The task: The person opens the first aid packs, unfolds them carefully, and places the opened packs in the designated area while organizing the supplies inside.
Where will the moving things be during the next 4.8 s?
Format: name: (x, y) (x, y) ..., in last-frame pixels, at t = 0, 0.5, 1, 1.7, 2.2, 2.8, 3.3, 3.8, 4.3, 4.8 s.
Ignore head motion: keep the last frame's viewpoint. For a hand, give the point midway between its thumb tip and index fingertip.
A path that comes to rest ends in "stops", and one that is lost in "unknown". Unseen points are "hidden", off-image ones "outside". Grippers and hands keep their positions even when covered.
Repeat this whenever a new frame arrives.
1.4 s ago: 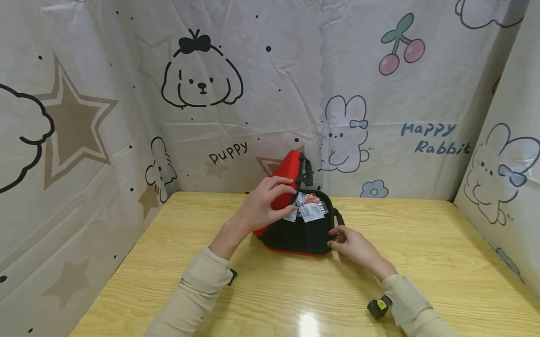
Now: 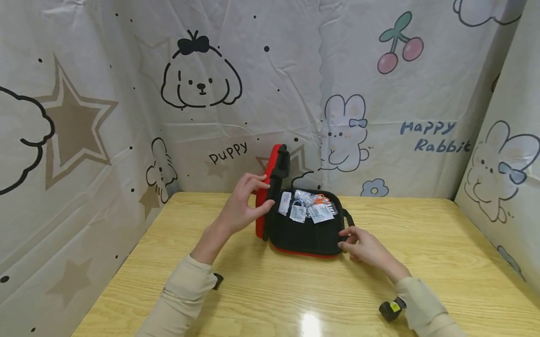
red first aid case: (295, 212) (292, 212) (291, 214) (292, 220) stops
white wrapped adhesive bandage strip: (285, 203) (285, 203) (285, 203) (285, 203) (285, 203) (285, 203) (285, 203) (285, 203) (285, 203) (301, 198)
left hand: (271, 195) (257, 194) (243, 198) (228, 220) (228, 229) (245, 218) (278, 206) (296, 203) (306, 199) (307, 204)
right hand: (336, 238) (337, 238) (348, 239) (355, 240) (360, 239) (360, 239) stops

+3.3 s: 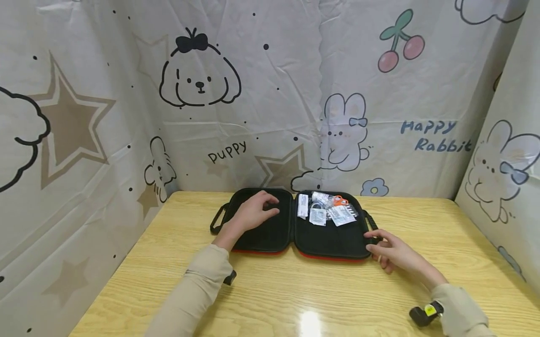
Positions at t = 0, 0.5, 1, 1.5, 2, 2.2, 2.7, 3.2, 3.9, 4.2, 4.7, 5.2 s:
white wrapped adhesive bandage strip: (303, 206) (303, 206) (303, 206) (303, 206) (302, 206) (302, 206) (302, 203) (297, 199) (267, 199) (254, 202) (235, 203) (236, 220)
left hand: (277, 206) (295, 202) (305, 198) (307, 203) (306, 204) (307, 204) (307, 200) (299, 195) (272, 194) (259, 198) (240, 199) (241, 219)

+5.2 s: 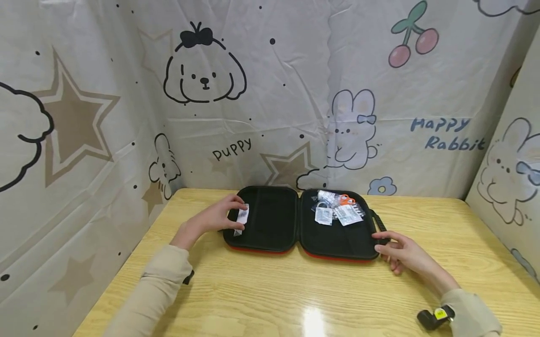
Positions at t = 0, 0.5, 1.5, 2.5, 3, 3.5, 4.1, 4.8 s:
white wrapped adhesive bandage strip: (241, 219) (242, 224) (258, 229) (265, 232) (272, 235) (272, 238) (275, 242) (282, 242)
left hand: (246, 218) (243, 224) (250, 226) (261, 205) (265, 206) (268, 211) (268, 221) (272, 205)

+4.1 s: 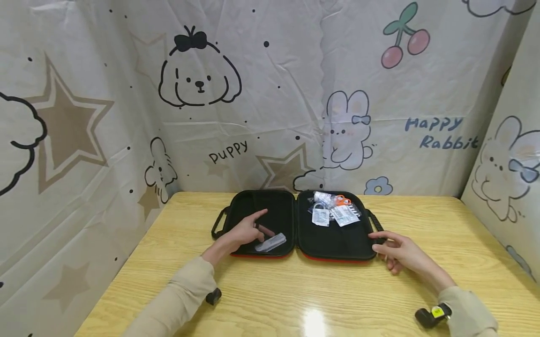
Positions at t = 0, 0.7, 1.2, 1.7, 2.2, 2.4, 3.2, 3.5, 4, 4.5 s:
tape roll in clear wrapper: (319, 207) (319, 207) (319, 207) (319, 207) (319, 207) (319, 207) (319, 204) (313, 200) (302, 198) (277, 193)
left hand: (265, 223) (268, 207) (293, 199) (309, 194) (319, 196) (324, 194) (316, 202) (311, 196) (299, 191) (275, 186)

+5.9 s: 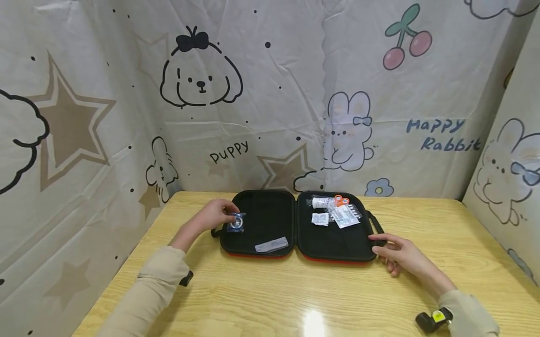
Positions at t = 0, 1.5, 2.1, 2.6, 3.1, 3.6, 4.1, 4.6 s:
tape roll in clear wrapper: (236, 222) (261, 230) (266, 233) stops
left hand: (238, 215) (252, 216) (256, 209) (261, 206) (283, 197) (302, 191) (313, 186) (323, 195)

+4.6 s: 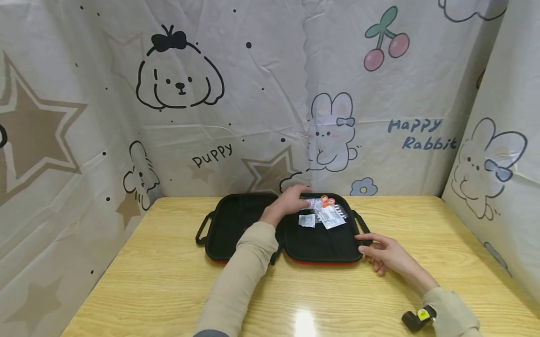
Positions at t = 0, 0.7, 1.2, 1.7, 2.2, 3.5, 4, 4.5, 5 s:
white gauze roll in clear wrapper: (310, 203) (308, 198) (291, 194) (268, 192) (247, 199) (227, 218) (236, 219) (240, 217) (249, 218)
left hand: (309, 196) (308, 196) (291, 191) (270, 188) (251, 197) (229, 215) (240, 214) (243, 210) (238, 202)

